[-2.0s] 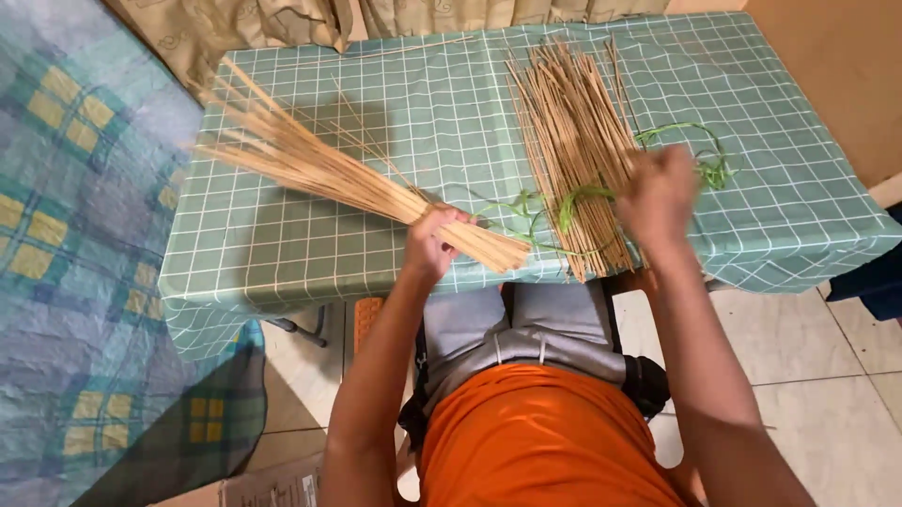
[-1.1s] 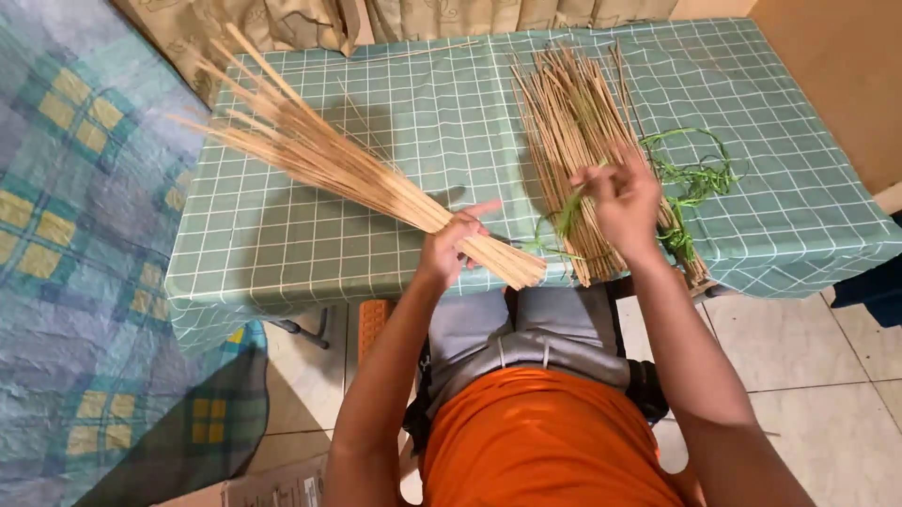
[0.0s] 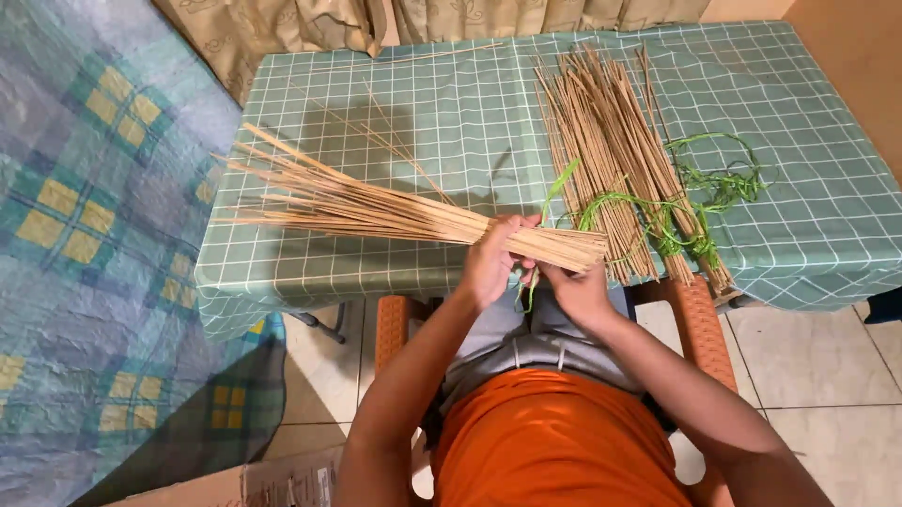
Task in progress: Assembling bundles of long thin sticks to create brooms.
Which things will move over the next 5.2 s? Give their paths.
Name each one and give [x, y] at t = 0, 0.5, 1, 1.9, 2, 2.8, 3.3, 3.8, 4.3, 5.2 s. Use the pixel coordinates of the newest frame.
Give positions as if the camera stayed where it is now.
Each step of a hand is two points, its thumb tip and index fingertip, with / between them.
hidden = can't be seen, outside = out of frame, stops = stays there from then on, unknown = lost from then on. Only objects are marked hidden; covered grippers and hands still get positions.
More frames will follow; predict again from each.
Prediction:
thick bundle of sticks: [409, 214] [387, 213] [411, 191] [372, 211] [379, 207] [385, 214] [379, 209] [381, 204] [370, 205] [367, 209]
green twine strand: [552, 211] [537, 224] [542, 255] [535, 221] [536, 234] [505, 226] [534, 245] [527, 250] [513, 237] [507, 222]
left hand: [516, 222]/[531, 226] [497, 192]/[514, 198] [522, 223]/[535, 230] [508, 200]/[523, 205] [511, 209]/[526, 212] [468, 202]/[484, 206] [497, 230]/[505, 236] [495, 234]/[506, 243] [485, 221]/[486, 227] [463, 198]/[478, 208]
right hand: [537, 260]/[541, 241] [548, 277]/[531, 271] [550, 243]/[531, 232] [564, 254]/[551, 248] [567, 215]/[554, 211] [528, 276]/[531, 283] [566, 155]/[550, 155] [551, 178]/[557, 175] [559, 187]/[555, 192] [534, 267]/[529, 262]

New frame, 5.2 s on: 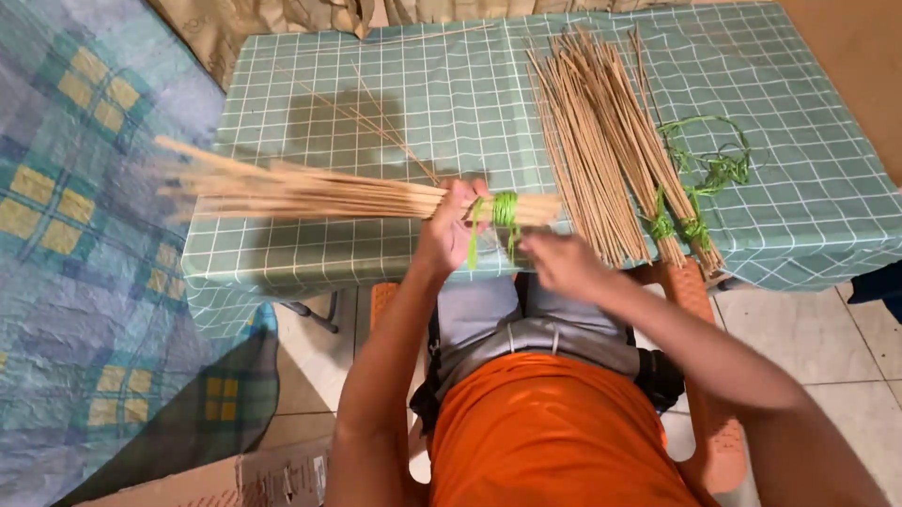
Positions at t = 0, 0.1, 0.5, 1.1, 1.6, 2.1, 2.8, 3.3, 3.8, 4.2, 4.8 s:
thick bundle of sticks: [361, 197] [344, 204] [362, 192] [367, 190] [355, 207] [350, 204] [341, 198] [344, 200] [342, 196] [342, 201] [360, 176]
green twine strand: [503, 210] [505, 207] [512, 229] [515, 219] [508, 207] [497, 208] [505, 215] [511, 220] [512, 221] [512, 216] [513, 229]
left hand: [459, 185]/[473, 195] [464, 186]/[473, 196] [493, 202]/[495, 209] [502, 203]/[490, 195] [493, 202]/[483, 192] [497, 210]/[485, 198] [509, 213]/[496, 207] [508, 206]/[494, 209] [505, 215]/[491, 216] [519, 204]/[499, 203] [500, 202]/[490, 204]
right hand: [530, 255]/[525, 250] [533, 259]/[534, 263] [519, 208]/[517, 210] [540, 197]/[536, 196] [517, 209]/[523, 198] [510, 211]/[511, 203] [515, 218]/[513, 212] [520, 218]/[518, 204] [521, 220]/[519, 206] [521, 222]/[515, 197] [528, 232]/[527, 210]

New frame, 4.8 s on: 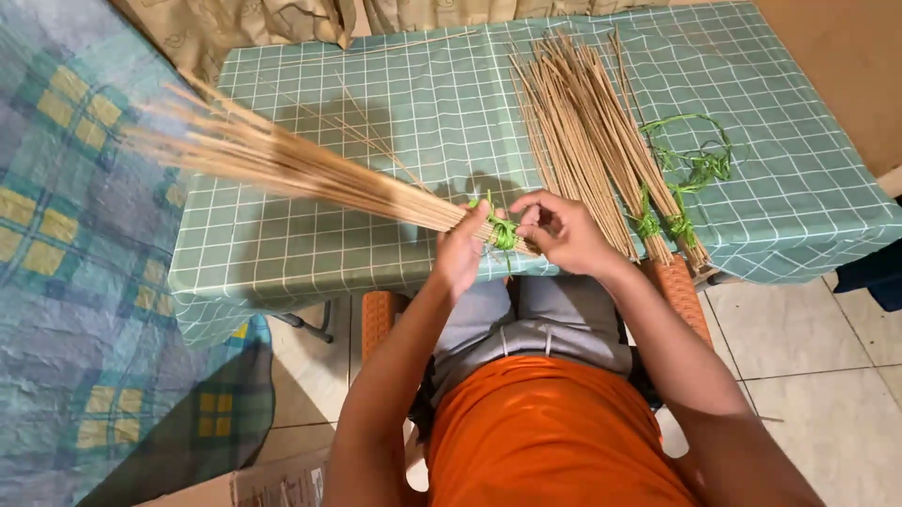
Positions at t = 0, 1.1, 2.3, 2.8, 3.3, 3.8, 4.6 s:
thick bundle of sticks: [345, 183] [465, 107] [626, 124] [631, 141] stops
green twine strand: [502, 231] [562, 242] hidden [674, 218] stops
thin bundle of sticks: hidden hidden hidden hidden [521, 176] [485, 157] [473, 162]
left hand: [488, 204]/[478, 206] [526, 220]/[517, 208] [468, 201]/[478, 200] [474, 204]/[480, 201] [533, 172]/[527, 182] [493, 169]/[513, 173] [493, 200]/[502, 205]
right hand: [517, 233]/[514, 211] [533, 244]/[532, 195] [650, 183]/[657, 160] [592, 222]/[594, 204] [573, 226]/[574, 215] [533, 295]/[521, 239] [601, 224]/[607, 226]

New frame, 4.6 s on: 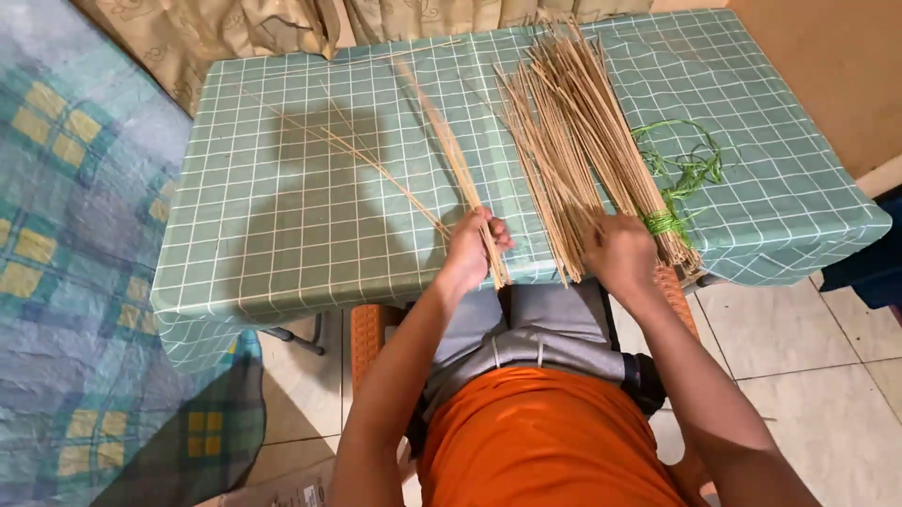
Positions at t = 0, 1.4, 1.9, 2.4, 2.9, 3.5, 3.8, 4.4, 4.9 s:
thin bundle of sticks: [459, 172] [475, 165] [454, 162] [462, 164] [464, 172] [486, 173] [486, 171] [451, 168] [450, 167]
left hand: [480, 210]/[489, 214] [478, 205]/[501, 220] [465, 200]/[487, 216] [486, 202]/[499, 214] [476, 208]/[490, 217] [495, 219]/[505, 236] [490, 216]/[504, 236] [467, 213]/[480, 227] [466, 212]/[481, 225]
right hand: [589, 230]/[594, 232] [511, 289]/[515, 265] [587, 228]/[585, 225] [508, 288]/[504, 286] [495, 321]/[486, 279] [504, 316]/[504, 240] [501, 305]/[511, 236] [567, 272]/[553, 239] [569, 238]/[569, 234]

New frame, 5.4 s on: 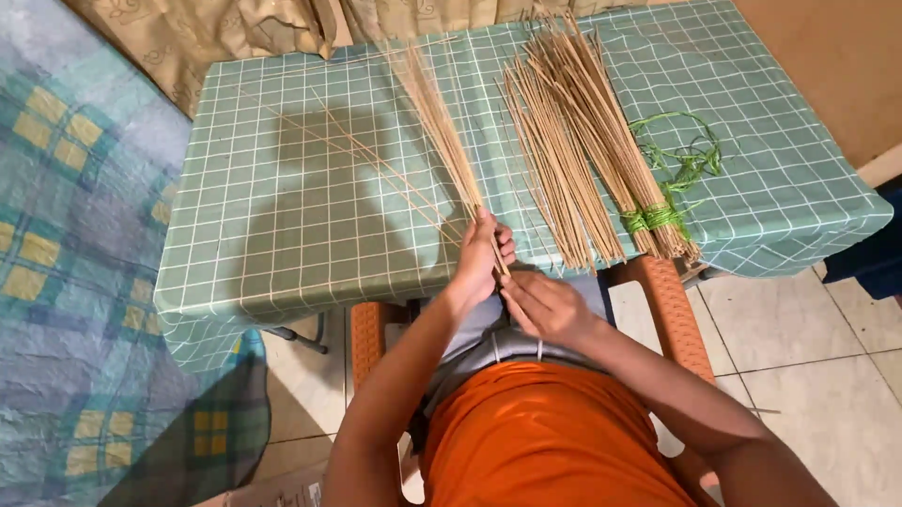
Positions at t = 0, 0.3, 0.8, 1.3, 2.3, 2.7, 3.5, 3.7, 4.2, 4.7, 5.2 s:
left hand: [481, 206]/[497, 224] [464, 201]/[482, 218] [453, 202]/[481, 222] [458, 204]/[484, 223] [478, 199]/[488, 217] [464, 201]/[497, 228] [460, 203]/[486, 228] [474, 200]/[500, 225] [484, 204]/[495, 223] [460, 200]/[488, 229] [462, 202]/[486, 229]
right hand: [505, 292]/[498, 282] [499, 309]/[489, 280] [566, 230]/[576, 223] [608, 221]/[605, 222] [492, 314]/[485, 290] [501, 302]/[495, 285] [572, 243]/[572, 252] [558, 258]/[556, 267] [502, 297]/[501, 292] [543, 249]/[557, 240] [603, 236]/[604, 212]

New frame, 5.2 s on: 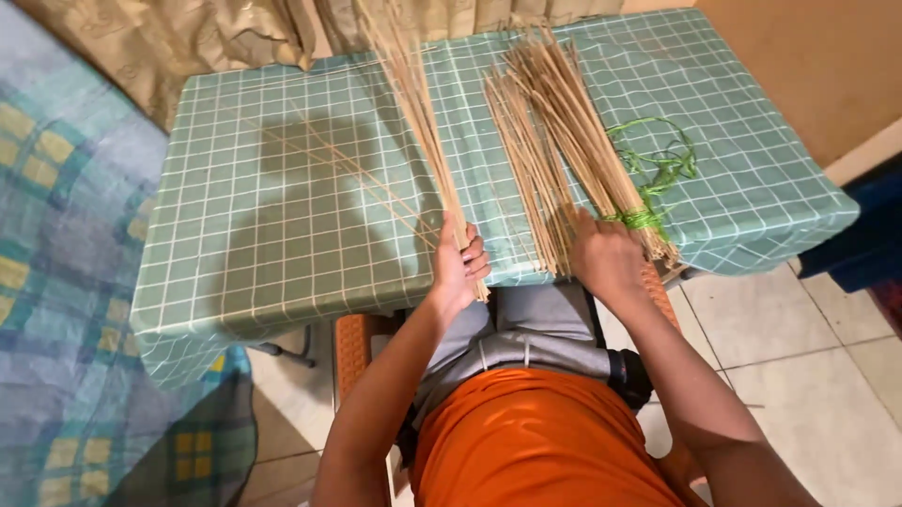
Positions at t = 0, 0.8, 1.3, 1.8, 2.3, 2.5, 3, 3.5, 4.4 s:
thin bundle of sticks: [437, 166] [455, 173] [472, 182] [456, 178] [428, 185] [411, 188] [415, 186] [421, 179] [423, 169]
left hand: [444, 211]/[470, 237] [470, 208]/[501, 226] [496, 215]/[512, 230] [489, 223]/[496, 234] [471, 216]/[470, 221] [445, 215]/[461, 220] [420, 211]/[451, 224] [428, 211]/[459, 228] [434, 212]/[464, 230]
right hand: [585, 240]/[585, 216] [515, 284]/[512, 282] [504, 306]/[500, 300] [509, 308]/[514, 310] [513, 285]/[513, 288] [505, 292]/[505, 288] [494, 333]/[482, 291] [498, 344]/[474, 284] [541, 253]/[553, 236]

